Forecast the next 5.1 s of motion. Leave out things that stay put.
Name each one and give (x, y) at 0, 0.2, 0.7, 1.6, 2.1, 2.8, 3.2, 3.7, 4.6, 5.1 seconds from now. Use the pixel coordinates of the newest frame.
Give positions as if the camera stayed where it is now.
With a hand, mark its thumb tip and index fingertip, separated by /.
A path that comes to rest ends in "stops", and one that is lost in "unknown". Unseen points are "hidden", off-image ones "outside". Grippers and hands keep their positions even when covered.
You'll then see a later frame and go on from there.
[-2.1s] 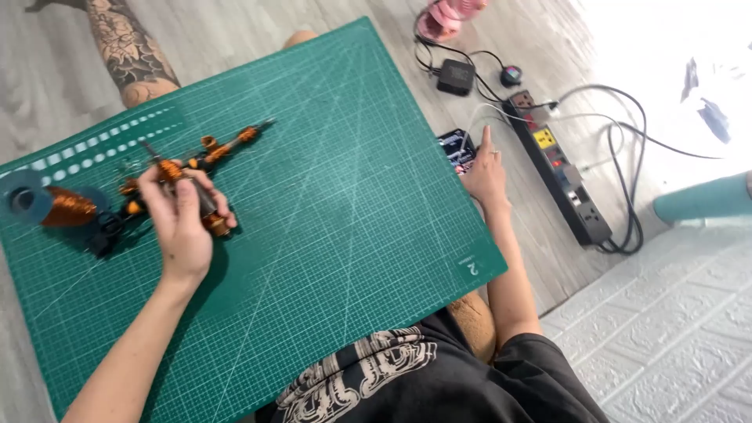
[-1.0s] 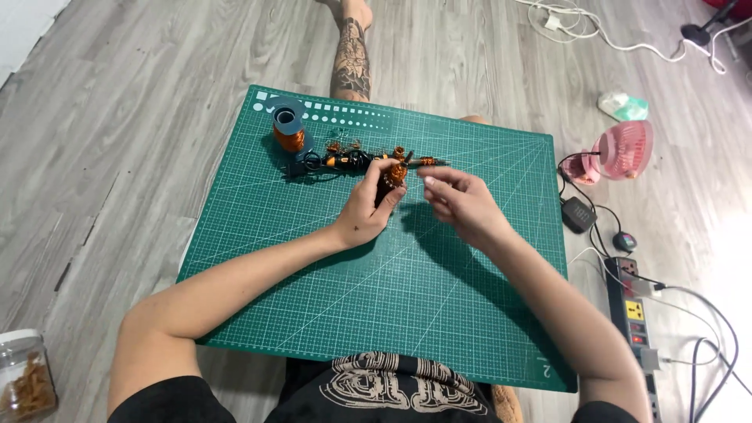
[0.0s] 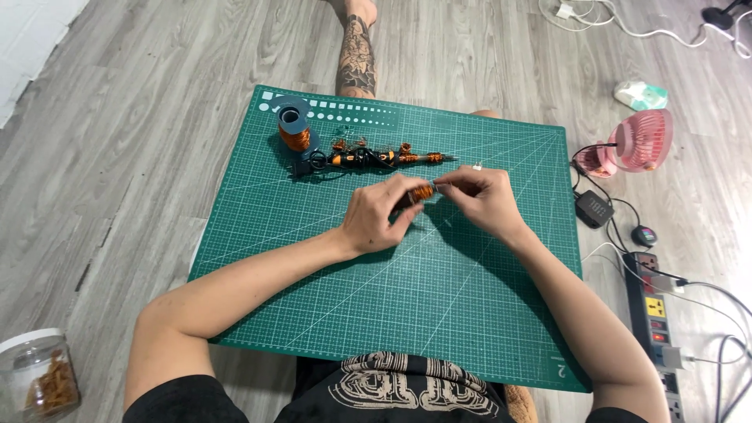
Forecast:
copper-wound motor armature: (408, 197) (396, 185) (399, 206) (384, 187) (384, 188) (395, 207) (396, 200) (393, 191) (416, 212) (415, 214)
left hand: (421, 203)/(426, 182) (410, 185)/(412, 167) (421, 209)/(418, 195) (408, 181)/(404, 166) (407, 181)/(406, 170) (417, 207)/(421, 200) (417, 205)/(418, 181) (409, 193)/(413, 174) (424, 238)/(429, 235) (423, 237)/(428, 235)
right hand: (441, 189)/(438, 186) (428, 207)/(422, 203) (425, 184)/(429, 181) (414, 198)/(404, 188) (427, 171)/(445, 158) (425, 185)/(432, 167) (419, 192)/(416, 174) (410, 209)/(407, 207) (421, 188)/(419, 183) (423, 181)/(416, 170)

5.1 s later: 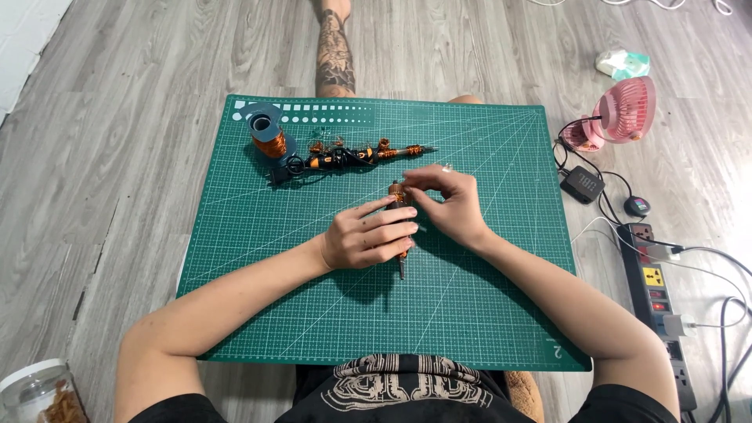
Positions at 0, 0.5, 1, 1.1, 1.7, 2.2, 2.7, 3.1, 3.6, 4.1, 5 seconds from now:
copper-wound motor armature: (398, 220) (399, 221) (399, 218) (400, 219) (407, 219) (412, 227) (403, 212) (392, 200) (385, 192) (395, 190) (396, 193)
left hand: (406, 244)/(411, 242) (408, 247)/(410, 245) (409, 242)/(415, 240) (409, 242)/(415, 240) (421, 254)/(422, 253) (421, 262)/(418, 260) (416, 239)/(416, 242) (407, 204)/(401, 189) (400, 190)/(388, 170) (396, 193)/(396, 171) (404, 205)/(404, 179)
right hand: (409, 187)/(402, 176) (409, 188)/(401, 184) (408, 190)/(401, 186) (408, 188)/(403, 184) (415, 194)/(405, 181) (419, 209)/(410, 210) (424, 202)/(414, 202) (433, 188)/(421, 198) (409, 207)/(405, 205) (419, 185)/(412, 186) (423, 181)/(417, 180)

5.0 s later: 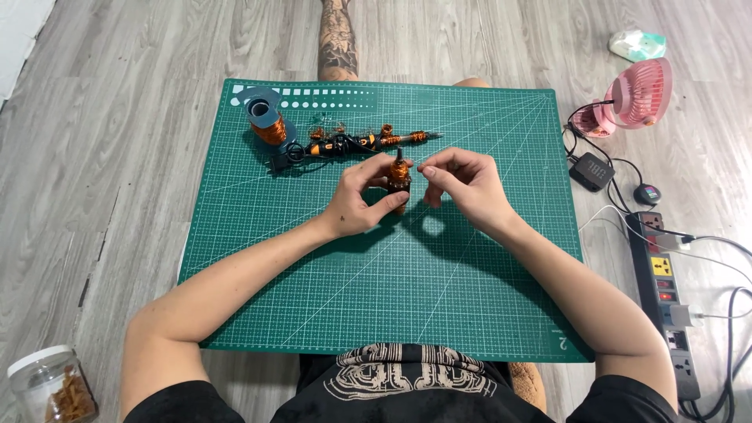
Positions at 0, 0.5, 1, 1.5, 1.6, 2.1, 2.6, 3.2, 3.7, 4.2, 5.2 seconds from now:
copper-wound motor armature: (399, 182) (405, 185) (405, 186) (404, 188) (403, 189) (401, 190) (401, 189) (401, 188) (402, 186) (406, 189) (412, 195)
left hand: (408, 195)/(409, 167) (410, 198)/(414, 158) (408, 197)/(414, 160) (410, 200)/(414, 162) (410, 202)/(414, 163) (410, 204)/(410, 165) (412, 203)/(406, 161) (407, 201)/(403, 163) (396, 195)/(406, 162) (399, 196)/(417, 163) (405, 204)/(425, 177)
right hand: (427, 170)/(421, 169) (423, 172)/(417, 164) (424, 171)/(417, 163) (417, 181)/(417, 176) (413, 185)/(413, 177) (417, 186)/(409, 184) (417, 194)/(402, 179) (430, 181)/(410, 179) (426, 173)/(418, 162) (430, 166)/(424, 149) (423, 186)/(419, 147)

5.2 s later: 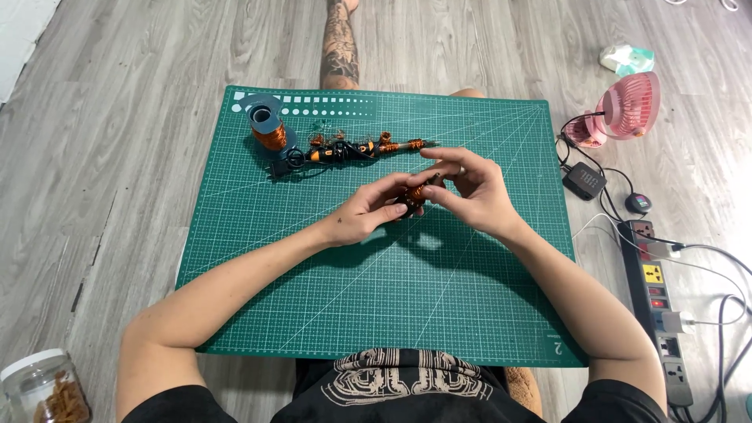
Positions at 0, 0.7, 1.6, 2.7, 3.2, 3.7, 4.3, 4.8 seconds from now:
copper-wound motor armature: (412, 199) (410, 200) (403, 201) (398, 193) (392, 197) (384, 201) (394, 195) (388, 197)
left hand: (405, 208)/(424, 181) (417, 189)/(422, 186) (402, 188)/(413, 183) (405, 184)/(416, 176) (406, 206)/(397, 184) (411, 219)/(391, 194) (399, 208)/(403, 181) (405, 214)/(386, 194)
right hand: (423, 190)/(420, 151) (414, 198)/(415, 163) (424, 185)/(420, 179) (430, 192)/(428, 195) (413, 214)/(407, 212) (395, 222)/(398, 198) (403, 206)/(406, 188) (409, 220)/(411, 203)

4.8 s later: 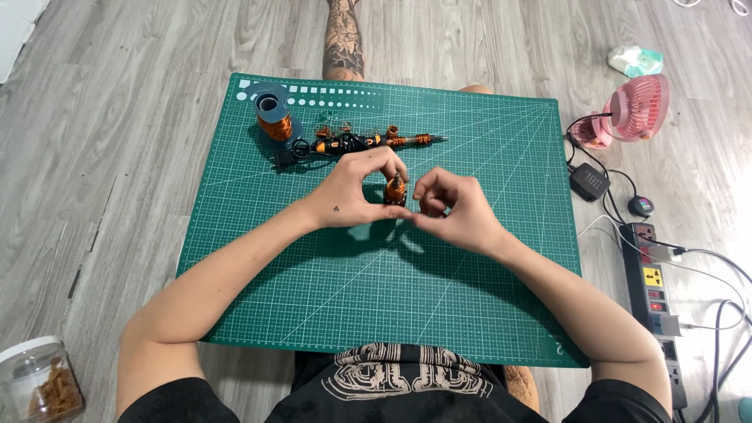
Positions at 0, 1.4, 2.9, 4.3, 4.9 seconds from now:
left hand: (412, 212)/(393, 191) (396, 215)/(398, 199) (404, 198)/(412, 178) (405, 203)/(420, 169) (413, 204)/(411, 180)
right hand: (414, 218)/(417, 201) (413, 207)/(431, 213) (413, 204)/(432, 204) (409, 207)/(439, 205) (408, 206)/(431, 206)

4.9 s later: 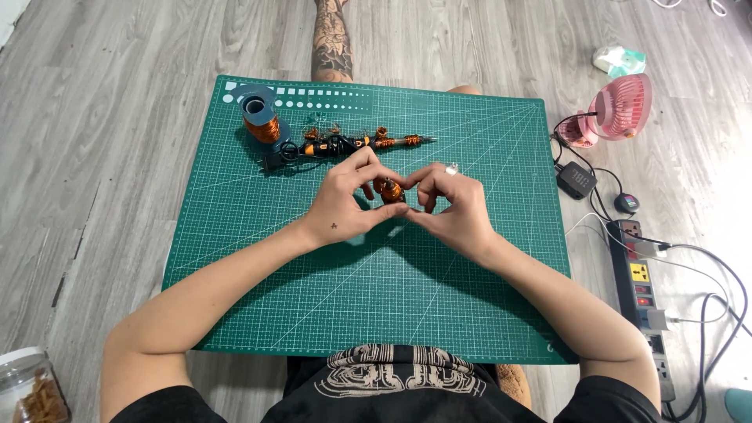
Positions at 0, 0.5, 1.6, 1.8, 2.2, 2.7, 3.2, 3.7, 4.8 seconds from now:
copper-wound motor armature: (391, 193) (393, 196) (393, 183) (393, 181) (392, 186) (374, 179) (365, 161) (364, 163) (374, 169)
left hand: (405, 205)/(403, 182) (403, 211)/(414, 182) (398, 191)/(403, 150) (396, 191)/(399, 156) (398, 192)/(407, 170) (387, 185)/(384, 163) (375, 157)/(359, 144) (369, 153)/(349, 148) (386, 168)/(371, 155)
right hand: (400, 208)/(424, 207) (411, 203)/(428, 199) (408, 190)/(424, 181) (408, 190)/(421, 181) (408, 195)/(421, 188) (397, 200)/(407, 192) (385, 202)/(387, 191) (402, 188)/(404, 171) (428, 166)/(430, 166)

